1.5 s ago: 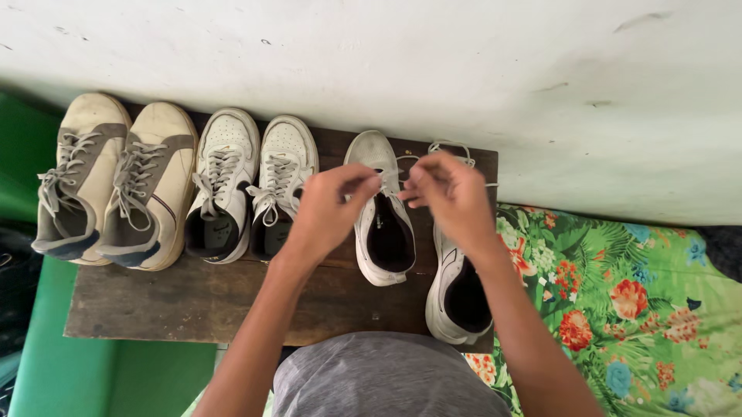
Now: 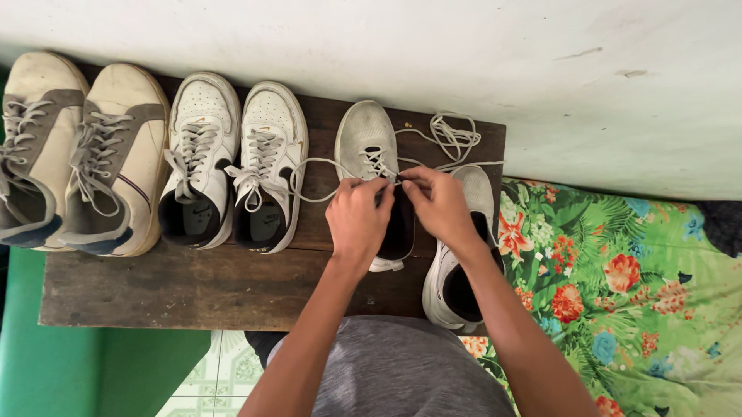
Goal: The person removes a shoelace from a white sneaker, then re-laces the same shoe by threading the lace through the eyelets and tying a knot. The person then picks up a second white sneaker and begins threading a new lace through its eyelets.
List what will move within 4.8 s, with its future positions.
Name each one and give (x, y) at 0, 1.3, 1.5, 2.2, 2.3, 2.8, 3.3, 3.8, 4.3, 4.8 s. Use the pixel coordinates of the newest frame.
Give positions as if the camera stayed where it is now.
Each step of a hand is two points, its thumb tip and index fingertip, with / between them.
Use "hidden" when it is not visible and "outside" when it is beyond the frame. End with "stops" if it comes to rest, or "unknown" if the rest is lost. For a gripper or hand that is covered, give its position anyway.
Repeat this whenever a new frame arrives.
white mesh sneaker: (372, 183) (372, 187) (376, 194) (371, 191) (370, 192) (369, 182) (353, 148) (357, 159) (371, 174) (360, 164)
white shoelace: (378, 168) (379, 173) (389, 186) (379, 180) (380, 180) (371, 167) (365, 136) (361, 148) (381, 160) (366, 152)
left hand: (390, 187)/(384, 184) (369, 210)/(348, 178) (361, 214)/(339, 192) (353, 211)/(339, 208) (354, 211)/(339, 207) (351, 197)/(339, 187) (324, 188)/(303, 152) (321, 194)/(300, 159) (332, 205)/(314, 169) (320, 183)/(309, 173)
right hand: (407, 184)/(403, 177) (437, 192)/(438, 186) (501, 204)/(501, 201) (439, 217)/(443, 217) (465, 222)/(470, 220) (387, 194)/(388, 186) (453, 218)/(454, 204) (403, 212)/(406, 203) (420, 233)/(420, 221) (412, 190)/(413, 181)

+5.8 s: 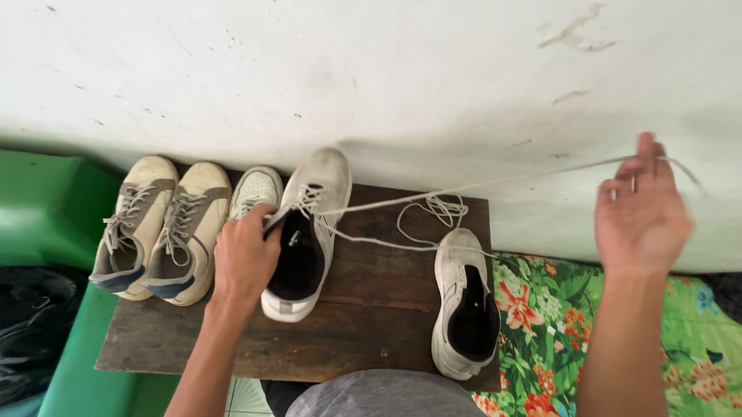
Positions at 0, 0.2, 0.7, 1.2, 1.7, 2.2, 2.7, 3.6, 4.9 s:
white mesh sneaker: (306, 229) (311, 239) (365, 254) (403, 250) (414, 245) (411, 244) (411, 240) (406, 214) (374, 272)
white shoelace: (325, 211) (325, 216) (374, 209) (402, 203) (413, 201) (409, 200) (408, 195) (405, 182) (372, 255)
left hand: (278, 221)/(276, 209) (288, 223)/(284, 211) (328, 222)/(328, 214) (357, 224)/(363, 215) (361, 228)/(368, 222) (370, 229)/(376, 222) (368, 223)/(372, 214) (393, 218)/(381, 197) (332, 227)/(340, 228)
right hand: (653, 180)/(658, 157) (570, 176)/(558, 178) (417, 205)/(408, 197) (416, 192)/(411, 189) (437, 191)/(431, 182) (409, 220)/(413, 208) (420, 213)/(419, 205) (409, 212)/(408, 200) (387, 268)/(380, 260)

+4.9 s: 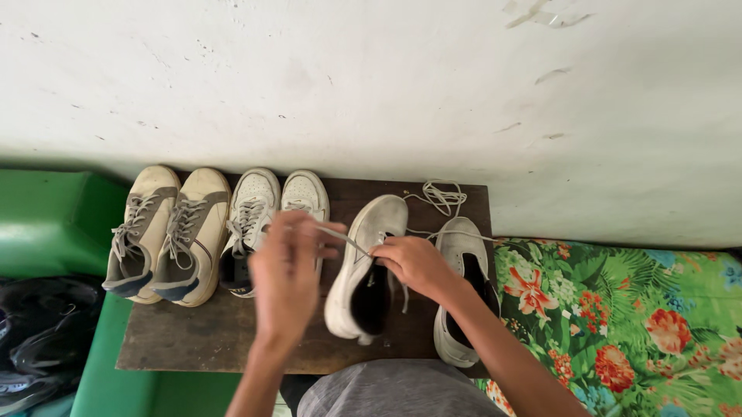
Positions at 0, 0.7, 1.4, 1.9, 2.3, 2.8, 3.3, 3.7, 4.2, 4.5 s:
white mesh sneaker: (366, 264) (350, 264) (355, 253) (346, 223) (349, 222) (350, 219) (357, 255) (350, 260) stops
white shoelace: (362, 247) (351, 226) (357, 229) (354, 216) (352, 210) (356, 223) (362, 240) (365, 240) (353, 237) (352, 239)
left hand: (310, 223)/(319, 223) (304, 205)/(313, 201) (339, 264)/(333, 269) (335, 245)/(322, 249) (332, 245)/(323, 251) (334, 246)/(324, 249) (345, 271)/(332, 257) (349, 220)/(352, 222) (276, 217)/(280, 226) (296, 210)/(284, 190)
right hand: (379, 259)/(371, 251) (346, 255)/(339, 224) (489, 149)/(457, 168) (403, 218)/(408, 192) (349, 220)/(352, 215) (402, 242)/(405, 246) (410, 233)/(405, 233) (400, 212)/(394, 211) (455, 191)/(452, 193) (424, 193)/(420, 191)

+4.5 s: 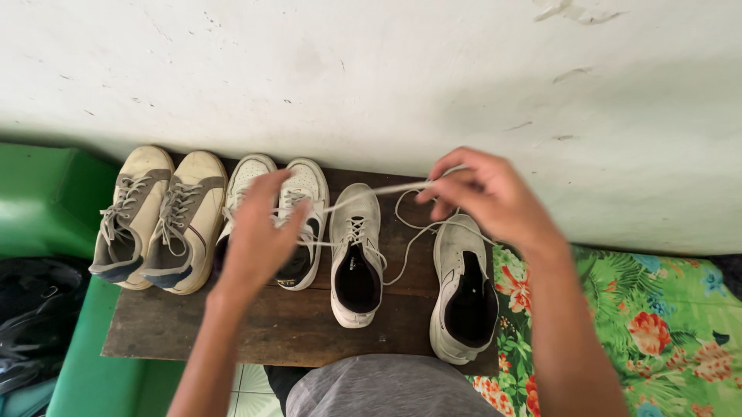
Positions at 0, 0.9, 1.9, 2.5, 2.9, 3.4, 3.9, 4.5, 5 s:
white mesh sneaker: (356, 253) (358, 248) (365, 245) (366, 246) (364, 246) (364, 246) (362, 244) (365, 244) (362, 238)
left hand: (304, 197)/(292, 176) (348, 240)/(349, 237) (373, 249)/(371, 251) (380, 253)/(377, 255) (379, 251)/(375, 257) (379, 251)/(377, 256) (381, 247)/(380, 250) (384, 240)/(383, 252) (381, 246)/(372, 253)
right hand: (438, 186)/(434, 184) (364, 259)/(370, 240) (394, 253)/(391, 247) (393, 257)/(389, 251) (390, 256)/(388, 248) (391, 255)/(387, 248) (393, 248)/(386, 243) (394, 247)/(392, 247) (454, 240)/(456, 230)

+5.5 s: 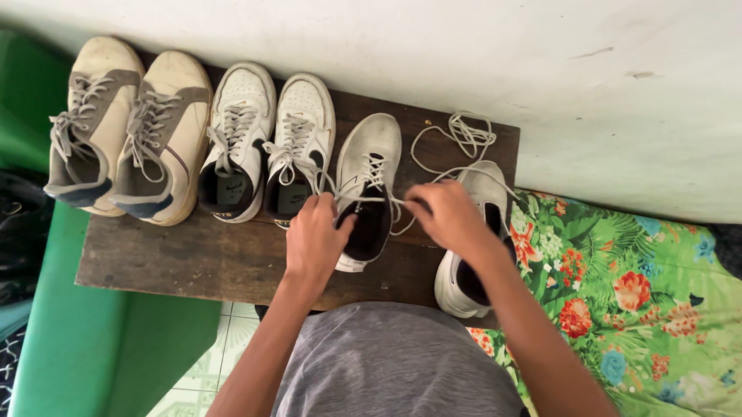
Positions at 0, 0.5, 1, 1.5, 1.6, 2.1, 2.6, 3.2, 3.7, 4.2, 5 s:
white mesh sneaker: (366, 191) (367, 185) (350, 160) (374, 162) (378, 163) (362, 183) (366, 208) (366, 208) (369, 205) (365, 202) (363, 201)
white shoelace: (374, 181) (371, 169) (351, 146) (372, 146) (378, 150) (367, 165) (377, 190) (381, 186) (382, 188) (374, 185) (363, 183)
left hand: (352, 217)/(332, 216) (343, 198)/(337, 202) (317, 187)/(312, 183) (327, 196)/(323, 167) (330, 195)/(325, 167) (330, 204)/(324, 194) (378, 201)/(354, 162) (394, 145)/(402, 158) (360, 212)/(349, 200) (342, 203)/(342, 196) (342, 206)/(349, 203)
right hand: (406, 206)/(409, 202) (417, 209)/(426, 186) (459, 236)/(465, 239) (431, 193)/(425, 173) (411, 202)/(410, 183) (534, 173)/(529, 180) (605, 122)/(582, 105) (553, 147)/(538, 143) (515, 126)/(505, 121) (477, 113)/(471, 92) (363, 204)/(360, 198)

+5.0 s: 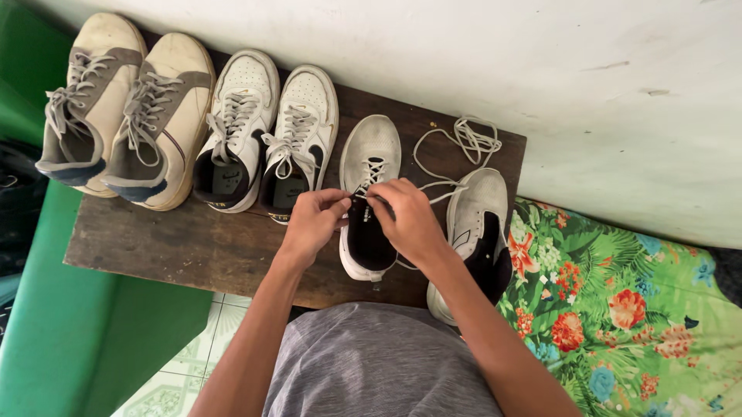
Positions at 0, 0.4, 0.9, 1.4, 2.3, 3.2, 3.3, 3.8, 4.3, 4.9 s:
white mesh sneaker: (370, 197) (371, 197) (371, 195) (371, 195) (373, 194) (373, 190) (373, 190) (371, 194) (363, 197) (375, 173)
white shoelace: (372, 178) (375, 177) (374, 176) (374, 174) (374, 180) (374, 177) (374, 175) (377, 177) (369, 176) (378, 164)
left hand: (348, 201)/(355, 198) (352, 203)/(357, 200) (354, 203)/(353, 199) (355, 201)/(353, 193) (211, 179)/(218, 170) (242, 199)/(258, 212) (269, 202)/(270, 196) (356, 194)/(355, 195) (323, 182)/(337, 192) (306, 170)/(315, 179)
right hand: (371, 201)/(369, 194) (371, 205)/(371, 201) (370, 206)/(372, 201) (367, 208)/(368, 205) (384, 204)/(400, 151) (386, 205)/(412, 209) (385, 207)/(412, 210) (401, 200)/(408, 206) (436, 194)/(443, 200) (486, 194)/(496, 205)

